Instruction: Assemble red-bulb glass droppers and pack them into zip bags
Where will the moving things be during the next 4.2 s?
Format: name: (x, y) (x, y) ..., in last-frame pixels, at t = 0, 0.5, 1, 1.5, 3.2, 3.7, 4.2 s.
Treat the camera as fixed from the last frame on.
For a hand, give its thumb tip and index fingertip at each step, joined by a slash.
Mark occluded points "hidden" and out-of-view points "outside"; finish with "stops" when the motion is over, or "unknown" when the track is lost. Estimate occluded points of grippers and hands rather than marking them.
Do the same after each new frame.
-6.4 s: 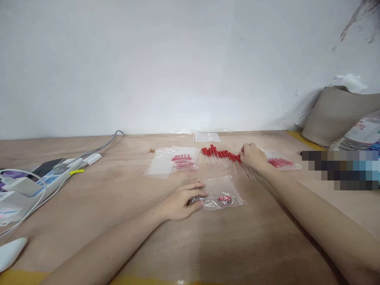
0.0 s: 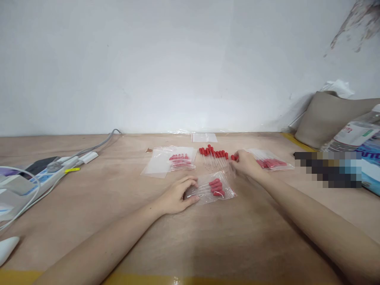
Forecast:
red-bulb glass dropper: (235, 162) (239, 157) (242, 168) (237, 171) (207, 181) (207, 181) hidden
right hand: (233, 161)/(234, 159) (236, 156)/(236, 156) (239, 167)/(247, 166) (236, 169)/(240, 171) unknown

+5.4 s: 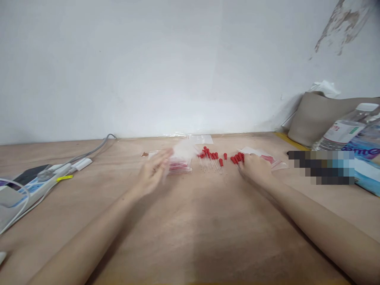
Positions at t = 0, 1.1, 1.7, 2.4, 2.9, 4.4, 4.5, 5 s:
clear zip bag: (180, 154) (212, 202) (212, 201) (211, 196) stops
red-bulb glass dropper: hidden (241, 160) (242, 152) (228, 181) (221, 189) (213, 202) stops
red-bulb glass dropper: hidden hidden hidden hidden hidden (246, 168) (246, 172) (233, 181)
left hand: (168, 162)/(174, 152) (201, 211)/(208, 196) (200, 216)/(206, 200) (200, 208)/(206, 190) (200, 207)/(204, 188) (198, 208)/(205, 197) (198, 209)/(205, 197) (199, 209)/(205, 190)
right hand: (242, 161)/(245, 162) (234, 161)/(239, 159) (240, 151)/(245, 144) (236, 175)/(240, 172) (232, 185)/(232, 186) (242, 166)/(246, 153) (241, 171)/(248, 158) (233, 180)/(238, 174)

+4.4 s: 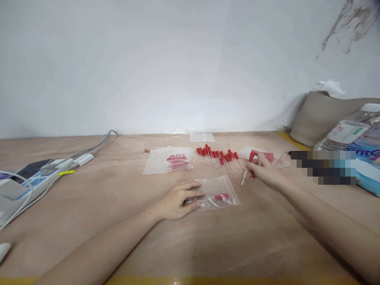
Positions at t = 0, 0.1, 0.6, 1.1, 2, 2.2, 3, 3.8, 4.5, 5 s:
red-bulb glass dropper: (248, 166) (248, 170) (235, 179) (219, 190) (215, 198) (215, 198) (215, 198) hidden hidden hidden
red-bulb glass dropper: hidden hidden hidden hidden (244, 153) (247, 162) (232, 182) (215, 194) stops
red-bulb glass dropper: hidden hidden hidden hidden hidden hidden hidden hidden (239, 156) (237, 175)
left hand: (199, 205)/(206, 195) (200, 206)/(207, 195) (201, 205)/(207, 188) (201, 206)/(207, 186) (201, 206)/(207, 193) (201, 206)/(207, 192) (201, 206)/(207, 184) (201, 206)/(207, 186) (200, 204)/(199, 197) (200, 204)/(204, 186)
right hand: (244, 164)/(248, 152) (243, 169)/(250, 157) (235, 178)/(240, 172) (228, 192)/(227, 192) (242, 157)/(242, 154) (245, 163)/(243, 151) (234, 182)/(239, 178) (229, 194)/(226, 192) (236, 156)/(242, 150) (237, 173)/(241, 169)

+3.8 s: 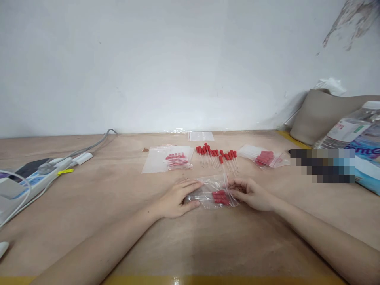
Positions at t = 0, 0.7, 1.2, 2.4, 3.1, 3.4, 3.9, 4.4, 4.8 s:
clear zip bag: (212, 192) (213, 192) (212, 192) (211, 192) (212, 193) (212, 192) (213, 192) (213, 190) (221, 177)
red-bulb glass dropper: hidden (239, 154) (237, 174) (210, 189) (210, 189) (210, 189) hidden hidden hidden
red-bulb glass dropper: hidden hidden hidden (235, 159) (238, 172) (226, 180) (212, 184) (209, 183) hidden
left hand: (200, 205)/(206, 185) (198, 203)/(198, 196) (199, 203)/(203, 185) (198, 203)/(201, 193) (199, 203)/(204, 190) (198, 203)/(203, 184) (198, 202)/(204, 183) (199, 202)/(204, 183) (179, 173)/(181, 163)
right hand: (228, 193)/(225, 191) (236, 155)/(242, 149) (237, 172)/(240, 168) (231, 159)/(233, 154) (237, 167)/(243, 165) (231, 178)/(230, 174) (220, 179)/(220, 184) (221, 174)/(221, 175) (231, 162)/(231, 168)

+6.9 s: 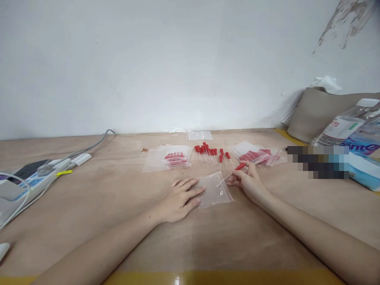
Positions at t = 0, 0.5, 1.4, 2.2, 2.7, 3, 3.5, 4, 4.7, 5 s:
red-bulb glass dropper: (232, 173) (222, 187) (213, 193) (208, 196) stops
red-bulb glass dropper: (230, 161) (230, 161) (230, 161) (235, 160) (235, 174) (224, 179) (211, 192) stops
red-bulb glass dropper: (223, 154) (223, 154) (223, 154) (223, 154) (223, 154) (223, 154) (223, 154) (223, 154) (243, 165) (236, 168)
left hand: (200, 201)/(206, 188) (201, 203)/(206, 184) (200, 203)/(204, 186) (199, 204)/(200, 196) (200, 204)/(203, 188) (201, 206)/(204, 185) (201, 204)/(203, 183) (200, 206)/(196, 196) (199, 203)/(202, 188) (200, 203)/(202, 188)
right hand: (232, 170)/(240, 163) (226, 189)/(224, 187) (223, 186)/(225, 186) (232, 158)/(235, 149) (235, 169)/(243, 163) (231, 176)/(234, 175) (221, 192)/(220, 197) (226, 160)/(227, 157) (238, 169)/(256, 147) (231, 172)/(243, 154)

